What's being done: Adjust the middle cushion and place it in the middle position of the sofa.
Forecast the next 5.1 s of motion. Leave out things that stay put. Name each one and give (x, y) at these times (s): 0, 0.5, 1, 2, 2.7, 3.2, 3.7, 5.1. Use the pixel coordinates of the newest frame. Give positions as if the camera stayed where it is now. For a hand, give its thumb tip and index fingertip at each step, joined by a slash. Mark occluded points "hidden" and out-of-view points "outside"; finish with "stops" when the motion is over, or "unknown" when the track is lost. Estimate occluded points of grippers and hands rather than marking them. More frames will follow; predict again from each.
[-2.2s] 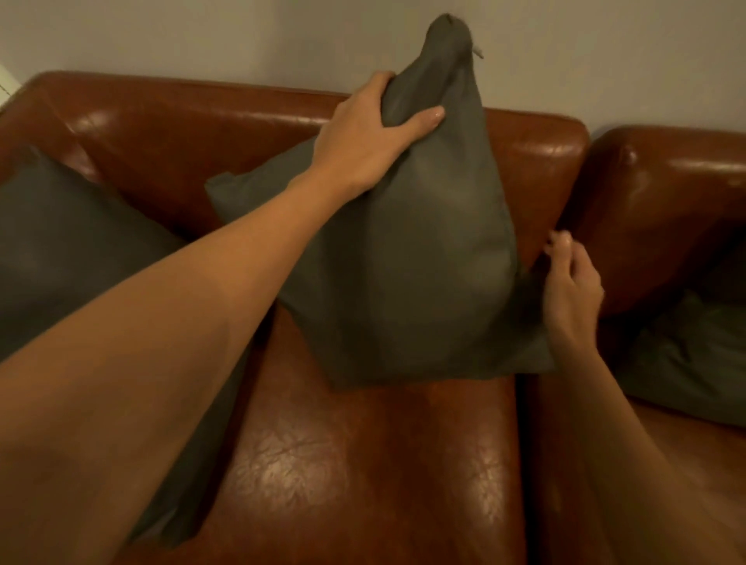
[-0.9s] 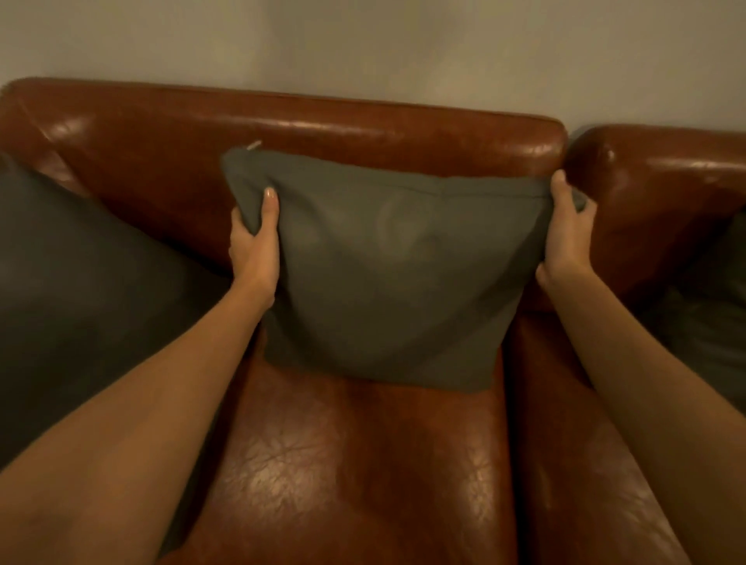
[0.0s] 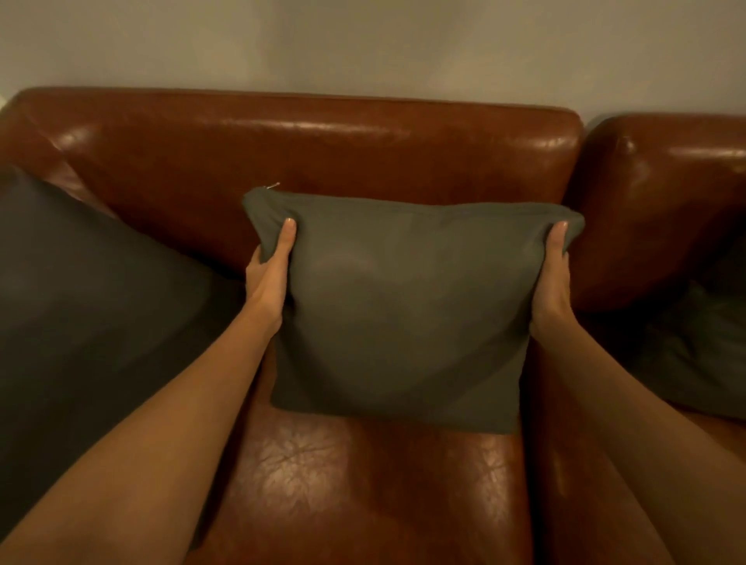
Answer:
gray-green zippered cushion: (408, 305) (408, 286) (409, 268) (402, 271) (403, 267) (404, 267) (406, 267) (415, 273)
left hand: (293, 220)/(282, 233) (325, 198)/(277, 155) (352, 198)/(334, 158) (385, 223)/(380, 179) (383, 218)/(378, 179) (383, 219)/(377, 179) (368, 226)/(364, 182) (317, 371)/(331, 323)
right hand: (561, 218)/(556, 234) (545, 202)/(583, 174) (477, 196)/(492, 162) (398, 218)/(412, 178) (396, 213)/(408, 174) (447, 217)/(467, 175) (451, 224)/(468, 185) (442, 360)/(441, 316)

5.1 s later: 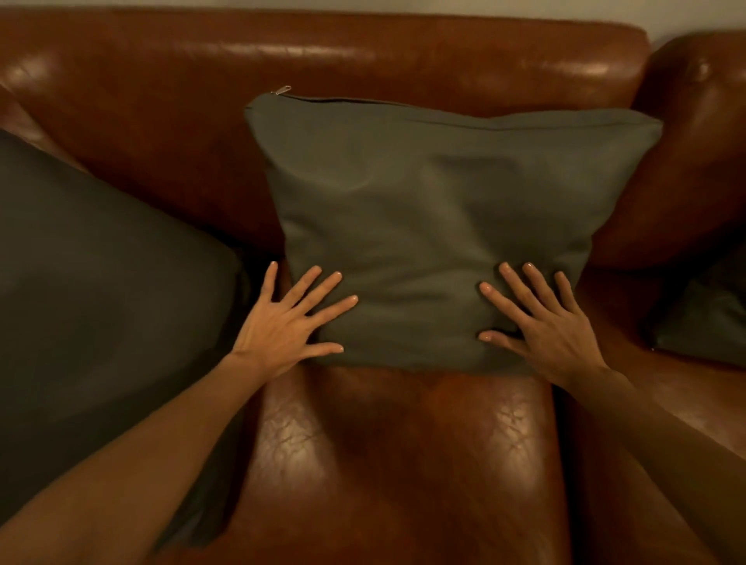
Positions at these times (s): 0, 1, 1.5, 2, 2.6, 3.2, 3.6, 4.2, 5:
gray-green zippered cushion: (441, 233) (436, 234) (423, 249) stops
gray-green zippered cushion: (711, 315) (711, 315) (711, 315) (711, 315) (711, 315) outside outside outside outside
left hand: (340, 344)/(354, 291) (337, 177)/(276, 173) (271, 116)/(265, 102) (666, 135)/(680, 131) outside outside outside outside (701, 240)/(627, 266)
right hand: (482, 327)/(481, 278) (549, 199)/(592, 200) (603, 201)/(605, 189) outside outside outside outside outside outside

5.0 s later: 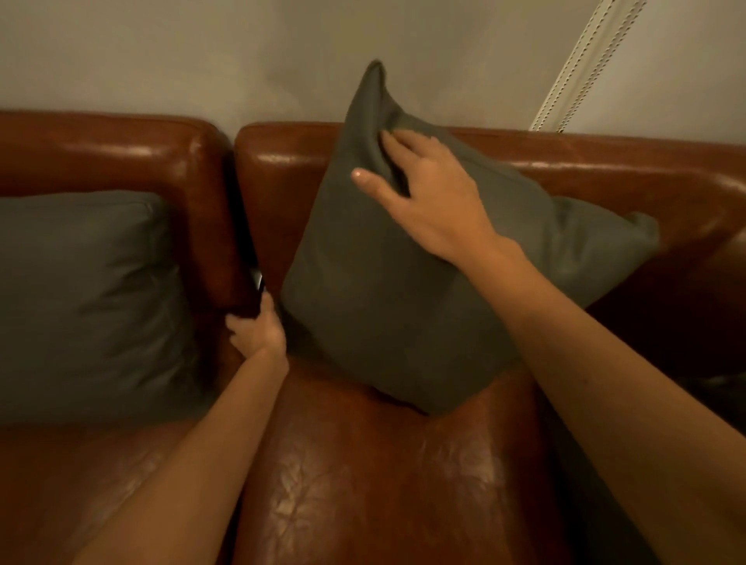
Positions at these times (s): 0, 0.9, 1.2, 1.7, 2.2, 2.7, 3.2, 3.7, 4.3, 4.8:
gray-green zippered cushion: (434, 262) (444, 269) (445, 298) (442, 293) (468, 283) (453, 279) (448, 314) (445, 292) (446, 295) (449, 303)
left hand: (264, 292)/(234, 315) (319, 222)/(306, 229) (356, 237)/(291, 206) (423, 227)/(392, 175) (391, 214)/(371, 174) (312, 297)/(309, 290) (391, 243)/(331, 199) (406, 233)/(382, 191) (406, 238)/(383, 195) (449, 301)/(440, 254)
right hand: (360, 170)/(382, 136) (647, 171)/(643, 178) (631, 212)/(620, 210) (582, 264)/(585, 260) (601, 236)/(569, 251) (403, 179)/(407, 186) (494, 247)/(500, 217) (501, 231)/(514, 200) (499, 236)/(513, 204) (516, 277)/(543, 245)

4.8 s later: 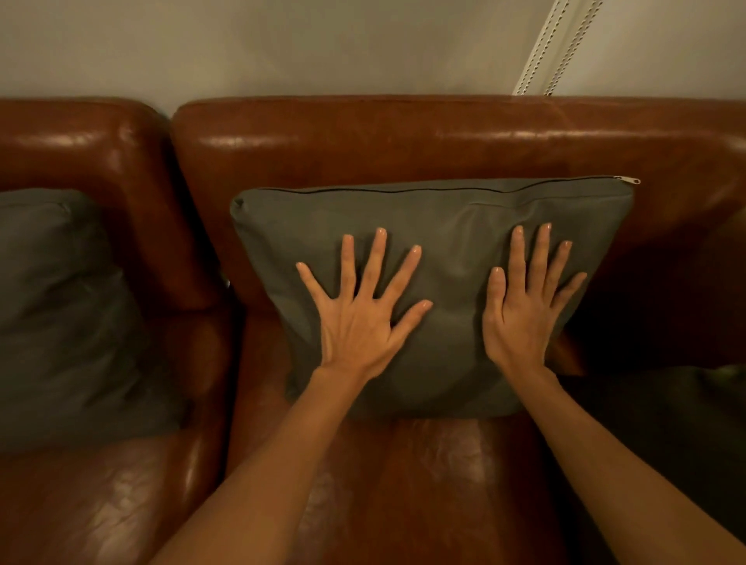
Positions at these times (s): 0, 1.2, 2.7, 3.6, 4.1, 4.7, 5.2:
gray-green zippered cushion: (425, 297) (430, 292) (413, 289) (390, 293) (389, 293) (389, 293) (386, 301)
left hand: (422, 298)/(409, 245) (407, 287)/(384, 232) (295, 256)/(224, 245) (360, 297)/(352, 244) (320, 262)/(280, 213) (338, 347)/(261, 291) (323, 367)/(245, 295)
right hand: (499, 265)/(529, 227) (494, 263)/(528, 223) (542, 298)/(555, 305) (425, 274)/(439, 231) (448, 267)/(465, 221) (445, 340)/(518, 295) (441, 353)/(521, 305)

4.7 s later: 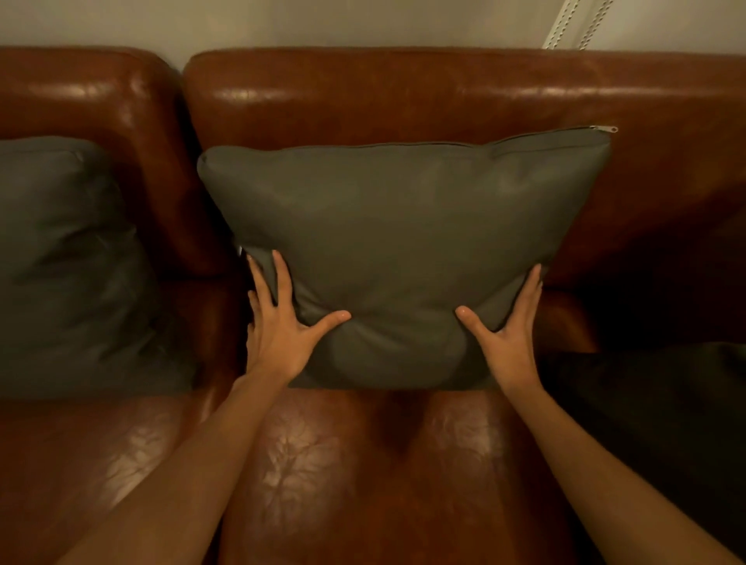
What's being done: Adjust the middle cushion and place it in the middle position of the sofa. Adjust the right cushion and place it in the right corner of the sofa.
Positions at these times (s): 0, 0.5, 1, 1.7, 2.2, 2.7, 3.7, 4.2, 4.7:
gray-green zippered cushion: (402, 259) (399, 266) (383, 272) (376, 271) stops
gray-green zippered cushion: (667, 431) (667, 431) (667, 431) (667, 431) (667, 431) outside outside outside outside
left hand: (349, 309)/(272, 249) (333, 327)/(256, 251) (321, 333)/(249, 260) (306, 337)/(292, 304) outside outside outside outside outside
right hand: (459, 306)/(537, 262) (454, 318)/(540, 271) (435, 320)/(512, 272) (653, 412)/(629, 400) outside outside outside outside outside

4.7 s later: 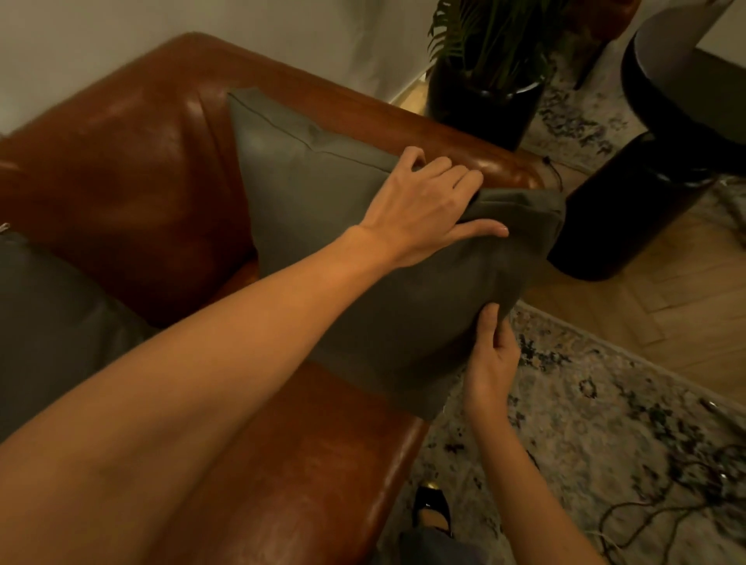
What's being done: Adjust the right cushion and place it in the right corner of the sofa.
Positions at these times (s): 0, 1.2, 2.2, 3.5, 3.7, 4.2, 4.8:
gray-green zippered cushion: (385, 256) (304, 225) (379, 285) (389, 283) (391, 283) (399, 276) (392, 260)
left hand: (501, 221)/(456, 190) (94, 47)/(136, 76) (244, 150)/(246, 159) (368, 226)/(347, 169) (370, 223)/(353, 171) (368, 220)/(355, 171) (345, 264)/(308, 220)
right hand: (490, 306)/(479, 290) (510, 239)/(484, 248) (547, 219)/(521, 254) (402, 241)/(408, 198) (405, 238)/(412, 198) (403, 235)/(409, 197) (365, 294)/(352, 252)

